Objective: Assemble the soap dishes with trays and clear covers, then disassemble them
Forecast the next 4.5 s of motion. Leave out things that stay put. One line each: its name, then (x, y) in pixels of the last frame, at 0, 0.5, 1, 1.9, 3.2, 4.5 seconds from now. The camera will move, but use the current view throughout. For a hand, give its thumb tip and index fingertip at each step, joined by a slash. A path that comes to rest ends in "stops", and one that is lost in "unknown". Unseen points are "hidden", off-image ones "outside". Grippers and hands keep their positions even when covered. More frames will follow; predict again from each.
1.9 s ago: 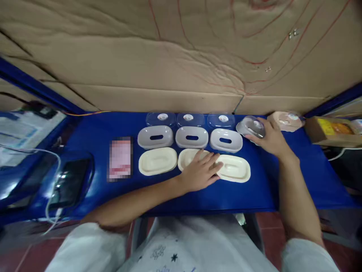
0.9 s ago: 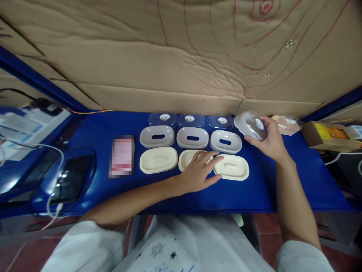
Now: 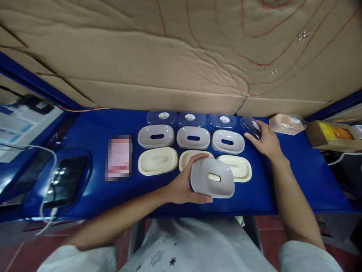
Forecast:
gray slotted soap tray: (213, 178) (208, 179) (204, 168) (230, 153) (263, 146) (246, 144)
cream soap dish base: (214, 178) (212, 180) (207, 169) (209, 171) (210, 173) (211, 173)
left hand: (212, 204)/(207, 156) (213, 203)/(209, 157) (210, 190)/(201, 148) (211, 189)/(204, 149) (214, 198)/(211, 155) (212, 207)/(210, 155)
right hand: (246, 134)/(256, 121) (250, 133)/(247, 122) (219, 173)/(213, 146) (236, 168)/(229, 140) (265, 158)/(264, 146) (215, 195)/(213, 148)

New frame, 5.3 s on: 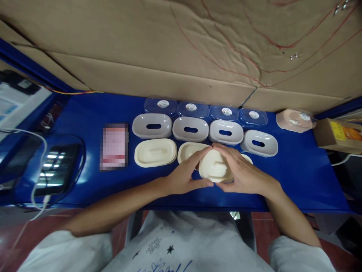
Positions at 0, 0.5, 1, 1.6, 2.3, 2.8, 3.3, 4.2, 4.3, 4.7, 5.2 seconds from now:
cream soap dish base: (216, 166) (256, 162) (260, 162) (265, 163) stops
clear soap dish cover: (299, 119) (299, 119) (299, 119) (299, 119) (299, 119) (296, 126) (289, 128) (254, 143) (245, 147) (210, 162) (213, 162)
pink slotted soap tray: (294, 121) (294, 121) (294, 121) (294, 121) (294, 121) (291, 127) (284, 128) (249, 144) (240, 148) (209, 162) (211, 166)
left hand: (213, 189)/(213, 148) (212, 187)/(218, 182) (211, 186)/(214, 184) (211, 185)/(213, 184) (211, 185)/(212, 185) (211, 184)/(211, 185) (211, 185)/(210, 185) (214, 191)/(221, 180) (215, 198)/(220, 161) (215, 190)/(217, 157) (210, 197)/(214, 161)
right hand: (219, 181)/(214, 143) (254, 175)/(257, 146) unknown

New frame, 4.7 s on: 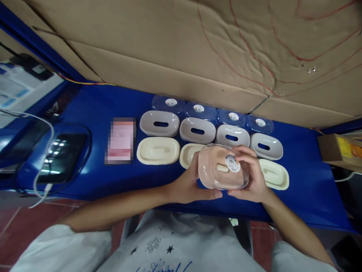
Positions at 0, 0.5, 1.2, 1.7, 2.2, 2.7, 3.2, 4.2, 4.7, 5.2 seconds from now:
clear soap dish cover: (225, 168) (228, 171) (290, 132) (284, 131) (284, 129) (281, 128) (285, 130) stops
pink slotted soap tray: (222, 168) (222, 172) (214, 173) (213, 174) (213, 176) (214, 176) (214, 174) (224, 171) (256, 141) (288, 143)
cream soap dish base: (222, 169) (222, 174) (200, 174) (198, 175) (200, 176) (201, 176) (200, 176) (218, 172) (221, 175) (220, 182)
left hand: (220, 195)/(225, 162) (217, 203)/(222, 165) (199, 163)/(213, 159) (202, 161)/(218, 156) (204, 164)/(220, 157) (206, 164)/(222, 158) (204, 162)/(221, 160) (220, 190)/(221, 153) (221, 190)/(221, 160) (221, 200)/(224, 168)
right hand: (224, 191)/(233, 158) (235, 200)/(236, 159) (285, 138)/(299, 130) (277, 140)/(287, 129) (281, 138)/(288, 134) (280, 137)/(285, 130) (285, 138)/(286, 130) (225, 193)/(232, 153) (250, 157)/(266, 137) (283, 151)/(297, 141)

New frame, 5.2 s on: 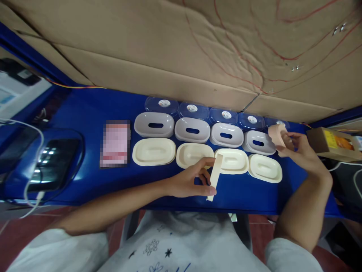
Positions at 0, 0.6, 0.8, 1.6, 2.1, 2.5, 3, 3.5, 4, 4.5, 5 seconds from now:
pink slotted soap tray: (280, 138) (287, 142) (288, 149) (288, 145) stops
cream soap dish base: (215, 177) (214, 176) (214, 175) (214, 174) (227, 169) (297, 169) (289, 168) (287, 166) stops
left hand: (217, 195)/(220, 164) (217, 192)/(219, 162) (217, 192)/(219, 162) (216, 191)/(219, 160) (221, 205)/(224, 164) (211, 233)/(229, 218) (178, 217)/(191, 212) (178, 174)/(188, 174) (182, 178)/(191, 181) (183, 180)/(193, 183) (185, 170)/(193, 164)
right hand: (275, 146)/(288, 135) (284, 152)/(297, 140) (285, 157)/(292, 146) (286, 147)/(285, 137) (225, 186)/(236, 150) (289, 172)/(306, 155) (286, 176)/(284, 162) unknown

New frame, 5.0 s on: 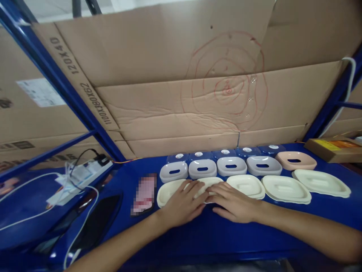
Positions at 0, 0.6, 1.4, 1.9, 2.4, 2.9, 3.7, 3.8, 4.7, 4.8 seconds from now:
clear soap dish cover: (178, 158) (178, 158) (178, 158) (178, 158) (178, 158) (178, 158) (178, 158) (179, 159) (177, 191) (177, 191)
gray slotted soap tray: (174, 172) (174, 172) (174, 172) (174, 172) (176, 172) (175, 190) (178, 195) stops
left hand: (203, 204)/(209, 194) (199, 198)/(198, 178) (154, 167)/(154, 174) (171, 174)/(169, 159) (175, 181)/(172, 160) (173, 204)/(176, 180) (179, 170)/(178, 152) (180, 169)/(180, 151) (179, 205)/(179, 180) (179, 208)/(180, 183)

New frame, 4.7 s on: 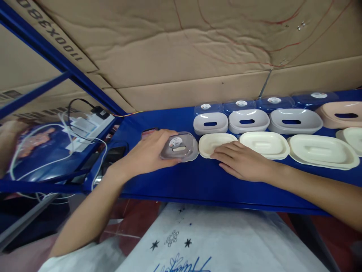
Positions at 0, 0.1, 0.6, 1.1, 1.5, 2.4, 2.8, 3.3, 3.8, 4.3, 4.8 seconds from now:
clear soap dish cover: (178, 146) (178, 146) (181, 145) (177, 128) (173, 120) stops
gray slotted soap tray: (181, 150) (181, 150) (183, 149) (178, 131) (174, 124) stops
cream soap dish base: (181, 151) (181, 151) (182, 150) (178, 134) (174, 126) stops
clear soap dish cover: (209, 108) (209, 108) (209, 108) (209, 108) (209, 108) (209, 108) (209, 108) (206, 109) (210, 113) (214, 154) (214, 154)
gray slotted soap tray: (210, 123) (210, 123) (210, 123) (210, 123) (212, 123) (211, 152) (213, 154) (213, 154) (210, 145) (216, 157) (215, 157)
cream soap dish base: (216, 144) (216, 144) (216, 144) (216, 144) (210, 151) (216, 164) (214, 156) (214, 156) (212, 147) (217, 159) (216, 159)
left hand: (180, 159)/(179, 134) (180, 161)/(180, 137) (182, 158)/(184, 136) (179, 138)/(177, 119) (204, 137)/(209, 120) (208, 168)/(209, 145) (212, 173)/(216, 146) (209, 172)/(215, 144) (207, 163)/(204, 128) (212, 177)/(209, 131) (210, 176)/(212, 135)
right hand: (220, 163)/(210, 158) (220, 164)/(211, 158) (219, 164)/(211, 158) (219, 164)/(210, 159) (221, 167)/(205, 165) (229, 149)/(218, 142) (224, 154)/(214, 147) (209, 122)/(204, 104) (213, 126)/(210, 106) (225, 170)/(216, 147) (224, 172)/(213, 149)

